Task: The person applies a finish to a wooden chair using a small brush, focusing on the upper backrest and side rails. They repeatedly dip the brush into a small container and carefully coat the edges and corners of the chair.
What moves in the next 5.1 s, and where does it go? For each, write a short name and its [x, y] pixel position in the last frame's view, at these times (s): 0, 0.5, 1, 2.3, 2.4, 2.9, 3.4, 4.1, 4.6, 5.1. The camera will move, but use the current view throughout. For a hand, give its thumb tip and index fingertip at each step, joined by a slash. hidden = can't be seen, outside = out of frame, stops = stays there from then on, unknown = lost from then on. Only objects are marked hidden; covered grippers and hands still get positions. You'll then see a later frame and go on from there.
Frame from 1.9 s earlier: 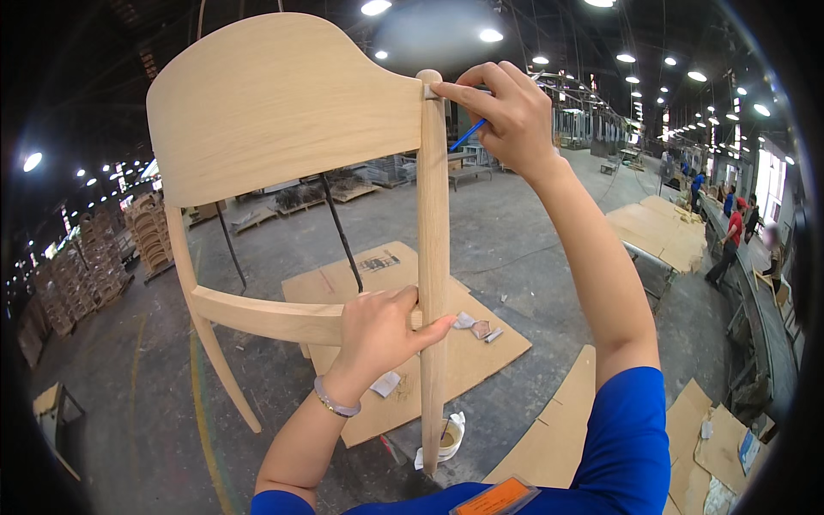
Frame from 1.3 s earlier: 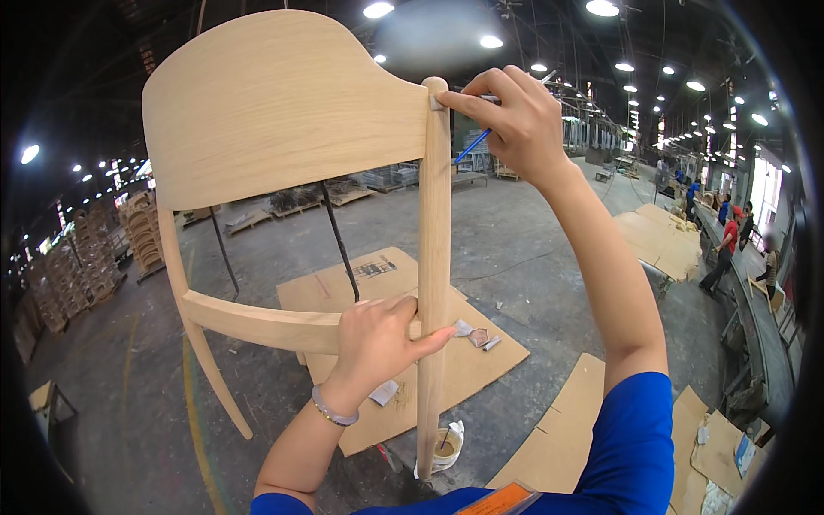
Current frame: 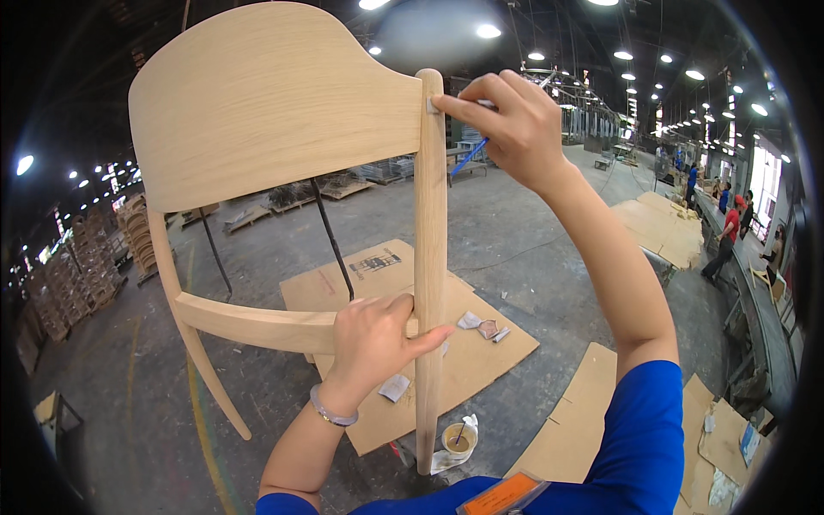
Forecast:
wooden chair back frame: [264, 327] [258, 328] [256, 329] [261, 295] [262, 294] [293, 289] [293, 289] [293, 289] [293, 289] [327, 296]
blue-handled paintbrush: [489, 136] [477, 122] [470, 128] [498, 439] [505, 441] [495, 467] [453, 500] outside [399, 451] [388, 468]
small folded sandpaper piece: [433, 104] [423, 93] [417, 100] hidden hidden hidden outside [228, 476] [135, 313] hidden
left hand: [444, 333]/[408, 320] [437, 333]/[404, 318] [432, 335]/[400, 320] [398, 277]/[372, 256] [392, 289]/[363, 262] [472, 466]/[487, 459] outside [244, 469]/[247, 455] [143, 296]/[145, 279] [171, 278]/[183, 266]
right hand: [471, 103]/[442, 100] [475, 93]/[435, 85] [461, 91]/[422, 89] [493, 441]/[495, 437] [500, 444]/[504, 438] [489, 470]/[491, 461] [447, 509]/[451, 493] outside [405, 463]/[404, 444] [398, 473]/[403, 457]

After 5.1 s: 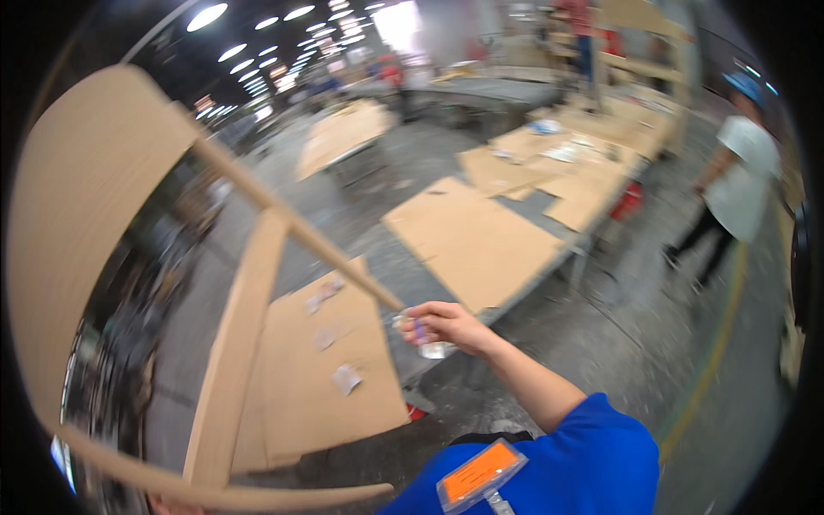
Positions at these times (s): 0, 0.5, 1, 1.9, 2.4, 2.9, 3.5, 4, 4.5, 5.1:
wooden chair back frame: [239, 341] [243, 357] [195, 443] [194, 433] hidden hidden hidden [197, 466] stops
blue-handled paintbrush: [418, 330] [552, 301] [163, 321] [147, 331] [129, 335] [139, 306] [138, 330] [469, 414] [506, 418] hidden
left hand: [153, 490]/[146, 474] [171, 466]/[160, 444] outside/[182, 512] outside/[195, 508] unknown
right hand: [423, 318]/[409, 315] [543, 296]/[526, 290] [135, 307]/[114, 287] [122, 310]/[100, 291] [111, 309]/[96, 289] [128, 287]/[114, 262] [124, 316]/[107, 301] [455, 422]/[466, 422] [507, 427]/[512, 423] [529, 413]/[534, 414]

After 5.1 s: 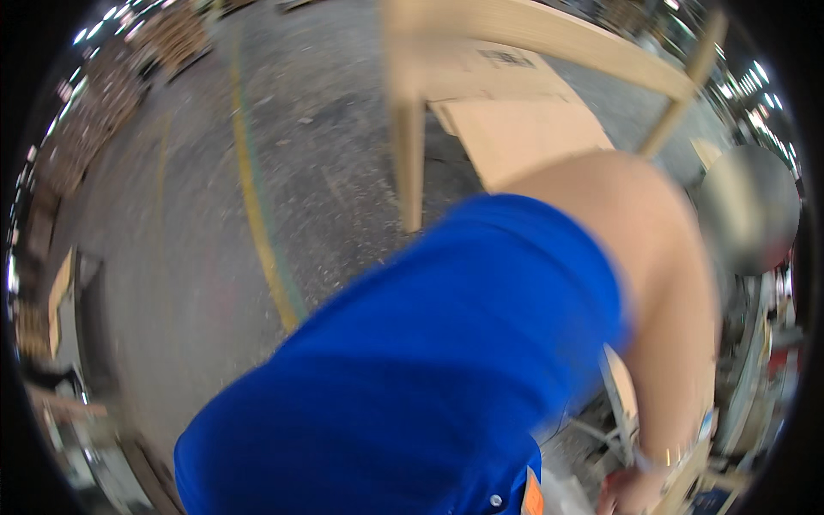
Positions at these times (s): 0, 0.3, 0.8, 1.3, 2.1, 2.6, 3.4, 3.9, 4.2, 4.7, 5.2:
small folded sandpaper piece: hidden hidden hidden [613, 456] [584, 454] [560, 379] hidden hidden hidden hidden [669, 378]
left hand: [615, 492]/[619, 486] outside outside [597, 482]/[596, 479] [540, 504]/[543, 502] [541, 435]/[542, 432] [445, 291]/[447, 287] [404, 288]/[402, 286] [419, 282]/[416, 280] [535, 297]/[530, 297] [662, 414]/[649, 418]
right hand: [504, 374]/[500, 378] [507, 365]/[504, 368] [506, 361]/[505, 363] [503, 386]/[504, 387] [487, 416]/[488, 411] [512, 403]/[512, 402] [481, 406]/[481, 406] [492, 388]/[490, 390] [483, 395]/[479, 398] [488, 403]/[485, 405] [508, 407]/[506, 407]

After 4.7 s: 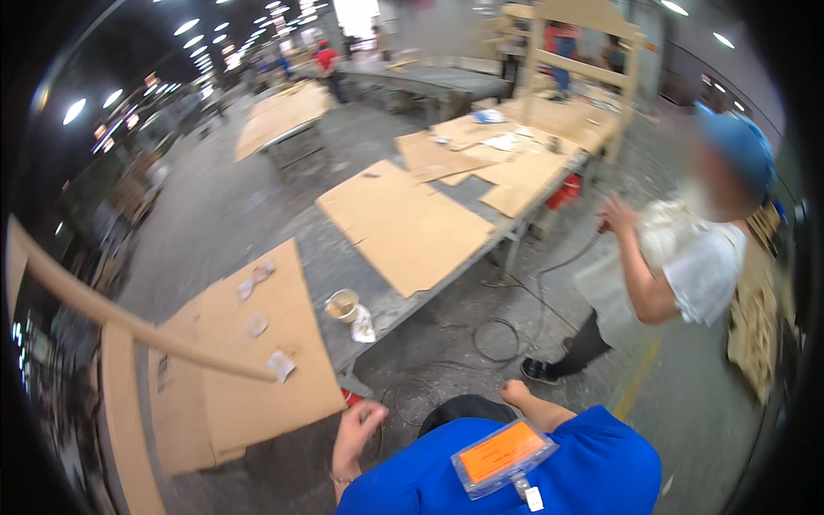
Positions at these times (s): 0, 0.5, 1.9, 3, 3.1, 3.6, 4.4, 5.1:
small folded sandpaper piece: hidden [421, 454] [444, 502] outside outside [580, 507] outside [324, 377]
left hand: [382, 418]/[384, 420] [454, 489]/[463, 475] outside/[497, 509] outside outside outside outside [332, 365]/[344, 366]
right hand: [500, 392]/[502, 391] [501, 369]/[501, 369] [494, 376]/[496, 376] [547, 411]/[547, 411] [547, 411]/[547, 411] [545, 430]/[548, 431] [521, 404]/[521, 403] [393, 305]/[396, 304]

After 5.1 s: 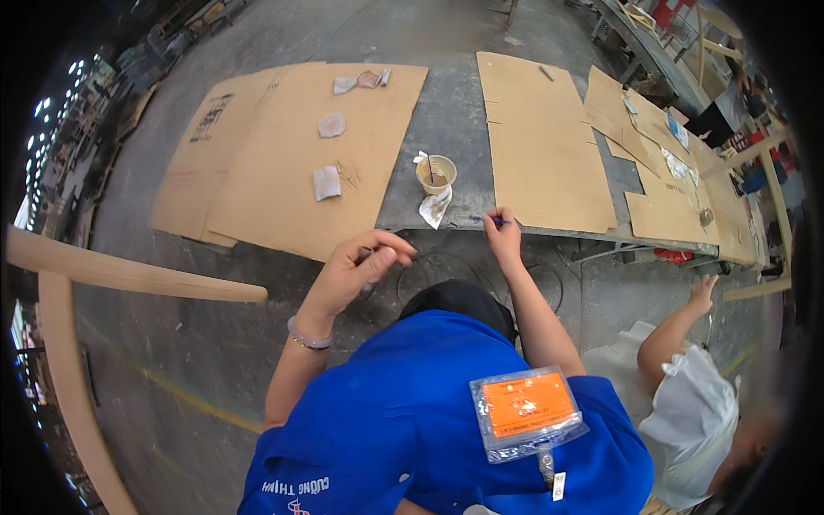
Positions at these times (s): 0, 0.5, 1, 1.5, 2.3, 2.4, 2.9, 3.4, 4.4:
blue-handled paintbrush: [492, 219] [454, 178] [446, 176] [453, 174] [457, 144] [458, 146] [467, 148] [468, 165] [472, 157]
left hand: [387, 257]/[398, 263] [363, 418]/[363, 423] [354, 342]/[354, 350] [375, 336]/[374, 344] [391, 328]/[387, 333] [391, 329]/[386, 334] [398, 312]/[394, 314] [392, 315]/[388, 326] [374, 370]/[375, 376]
right hand: [486, 216]/[488, 216] [454, 173]/[457, 173] [446, 171]/[449, 172] [452, 170]/[456, 172] [430, 163]/[427, 161] [432, 165]/[431, 163] [437, 173]/[439, 170] [437, 177]/[438, 177] [448, 174]/[449, 173]

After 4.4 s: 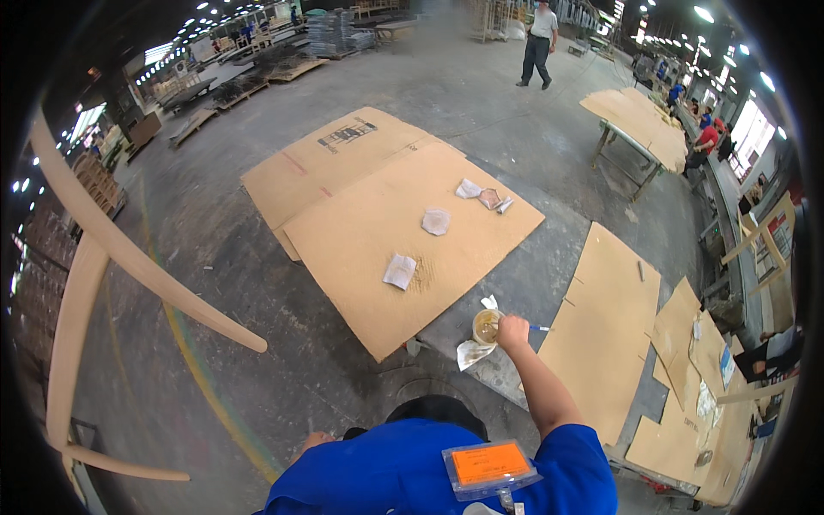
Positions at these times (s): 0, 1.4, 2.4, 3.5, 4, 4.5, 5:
blue-handled paintbrush: [530, 326] [551, 338] [498, 332] [507, 332] [487, 368] stops
left hand: [333, 437]/[330, 441] [332, 421]/[328, 423] [322, 429]/[318, 428] [325, 430]/[321, 433] [314, 437]/[311, 440] [323, 431]/[318, 433] [322, 436]/[318, 436]
right hand: [502, 329]/[503, 328] [516, 314]/[526, 312] [503, 327]/[506, 329] [520, 325]/[517, 330] [507, 371]/[499, 372] [501, 374]/[497, 373] [499, 376]/[495, 376]

